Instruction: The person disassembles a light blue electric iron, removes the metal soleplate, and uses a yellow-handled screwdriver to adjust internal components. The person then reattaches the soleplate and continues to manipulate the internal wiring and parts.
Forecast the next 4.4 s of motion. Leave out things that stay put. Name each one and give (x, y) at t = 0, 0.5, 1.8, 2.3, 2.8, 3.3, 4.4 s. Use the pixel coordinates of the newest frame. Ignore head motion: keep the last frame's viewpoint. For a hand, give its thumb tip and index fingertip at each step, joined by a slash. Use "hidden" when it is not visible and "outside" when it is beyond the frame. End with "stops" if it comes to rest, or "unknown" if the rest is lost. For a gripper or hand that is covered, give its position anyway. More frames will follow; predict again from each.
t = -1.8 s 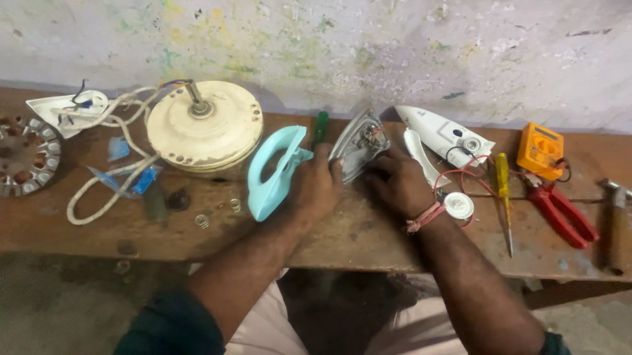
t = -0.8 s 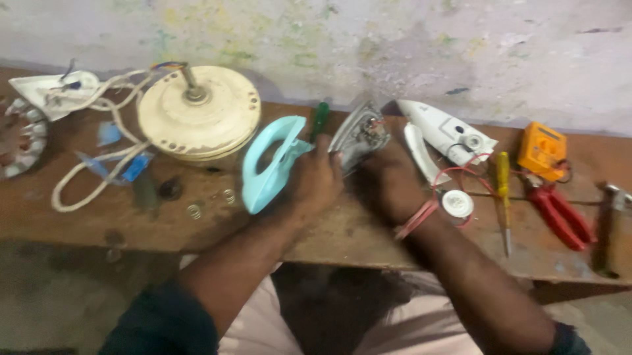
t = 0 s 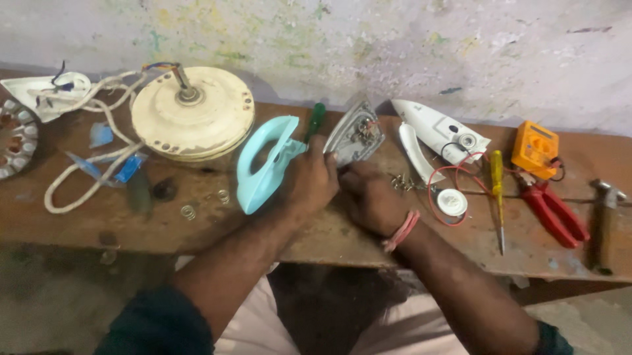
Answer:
right hand: (353, 187)/(349, 179) (357, 174)/(349, 163) (355, 176)/(348, 168) (355, 172)/(349, 167) (358, 182)/(351, 173) (356, 180)/(351, 174) (357, 173)/(351, 165)

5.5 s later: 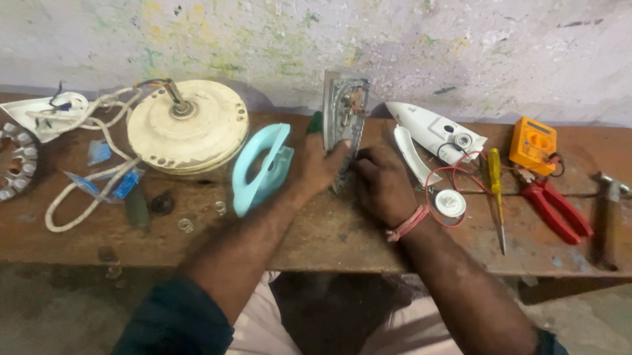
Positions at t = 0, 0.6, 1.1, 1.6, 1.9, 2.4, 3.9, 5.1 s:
grey metal iron soleplate: (344, 120) (345, 114) (345, 115) (352, 113) (333, 127) (349, 155) (344, 160) (346, 160)
yellow-handled screwdriver: (497, 192) (497, 192) (497, 192) (497, 192) (497, 192) (501, 192) (368, 237) (357, 227)
left hand: (345, 142)/(340, 139) (346, 143)/(343, 137) (352, 142)/(343, 137) (353, 144)/(348, 145) (334, 134)/(327, 123) (354, 156)/(343, 143) (337, 212)/(346, 178) (328, 215)/(345, 179)
right hand: (355, 177)/(352, 166) (351, 178)/(348, 173) (356, 184)/(350, 179) (353, 181)/(350, 176) (371, 194)/(371, 186) (502, 206)/(509, 200) (355, 229)/(359, 220) (360, 220)/(356, 205)

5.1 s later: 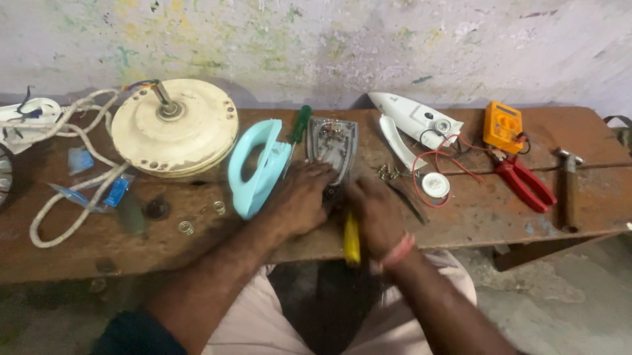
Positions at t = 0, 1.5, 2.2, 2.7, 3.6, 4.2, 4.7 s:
yellow-handled screwdriver: (351, 217) (349, 220) (352, 223) (348, 249) (344, 191) (338, 236) (358, 185)
right hand: (352, 210)/(347, 196) (346, 213)/(343, 202) (345, 217)/(344, 200) (346, 224)/(342, 211) (340, 214)/(331, 189) (336, 213)/(330, 196) (357, 184)/(355, 174)

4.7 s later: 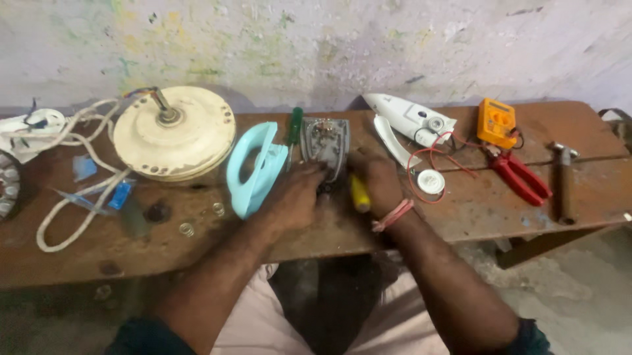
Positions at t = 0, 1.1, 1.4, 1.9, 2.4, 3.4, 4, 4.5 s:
grey metal iron soleplate: (325, 152) (334, 144) (349, 91) (345, 93) (332, 144) (333, 156) (338, 152) (335, 148)
yellow-handled screwdriver: (354, 179) (383, 154) (405, 149) (413, 150) (449, 163) (409, 216) (387, 233) (366, 204)
left hand: (323, 198)/(325, 169) (336, 144)/(321, 145) (344, 113)/(335, 113) (336, 124)/(325, 124) (334, 144)/(334, 156) (329, 162)/(321, 165) (324, 163)/(335, 146) (322, 187)/(337, 167)
right hand: (354, 179)/(352, 169) (371, 155)/(363, 160) (391, 147)/(381, 151) (400, 144)/(386, 149) (443, 152)/(411, 153) (378, 207)/(380, 199) (369, 222)/(369, 211) (357, 207)/(355, 194)

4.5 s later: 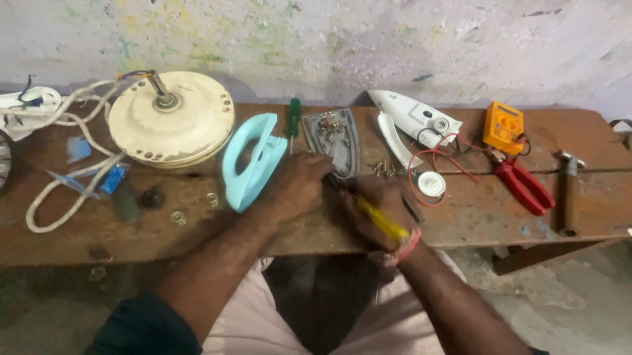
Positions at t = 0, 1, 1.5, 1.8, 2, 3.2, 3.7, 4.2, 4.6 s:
yellow-handled screwdriver: (361, 204) (376, 249) (378, 215) (366, 222) (373, 224) (384, 197) (417, 179) (389, 203) (387, 196)
left hand: (319, 184)/(334, 166) (339, 202)/(350, 184) (329, 196)/(350, 178) (329, 197)/(349, 180) (329, 195)/(351, 179) (332, 202)/(344, 180) (333, 198)/(346, 176) (334, 203)/(348, 175) (340, 211)/(350, 176)
right hand: (352, 207)/(351, 193) (365, 229)/(365, 213) (363, 214)/(362, 196) (363, 215)/(358, 192) (363, 215)/(358, 201) (359, 194)/(357, 188) (382, 179)/(384, 175) (367, 192)/(366, 183) (367, 181)/(368, 172)

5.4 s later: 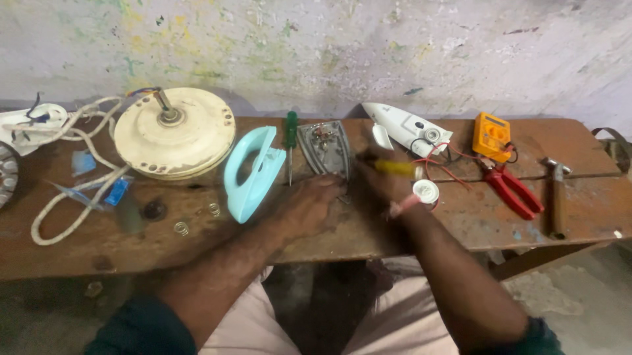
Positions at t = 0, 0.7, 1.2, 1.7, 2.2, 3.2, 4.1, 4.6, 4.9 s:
yellow-handled screwdriver: (377, 166) (388, 159) (381, 158) (378, 173) (378, 187) (376, 159) (472, 149) (463, 183) (466, 184)
left hand: (339, 222)/(342, 186) (344, 216)/(342, 188) (339, 220)/(341, 186) (330, 227)/(337, 186) (332, 224)/(337, 190) (338, 228)/(343, 189) (330, 208)/(342, 182) (320, 186)/(325, 176) (316, 178)/(322, 167)
right hand: (358, 170)/(360, 164) (361, 164)/(364, 162) (358, 161)/(361, 159) (354, 168)/(358, 165) (353, 175)/(357, 172) (355, 166)/(359, 163) (462, 169)/(469, 161) (463, 181)/(477, 173) (355, 167)/(368, 156)

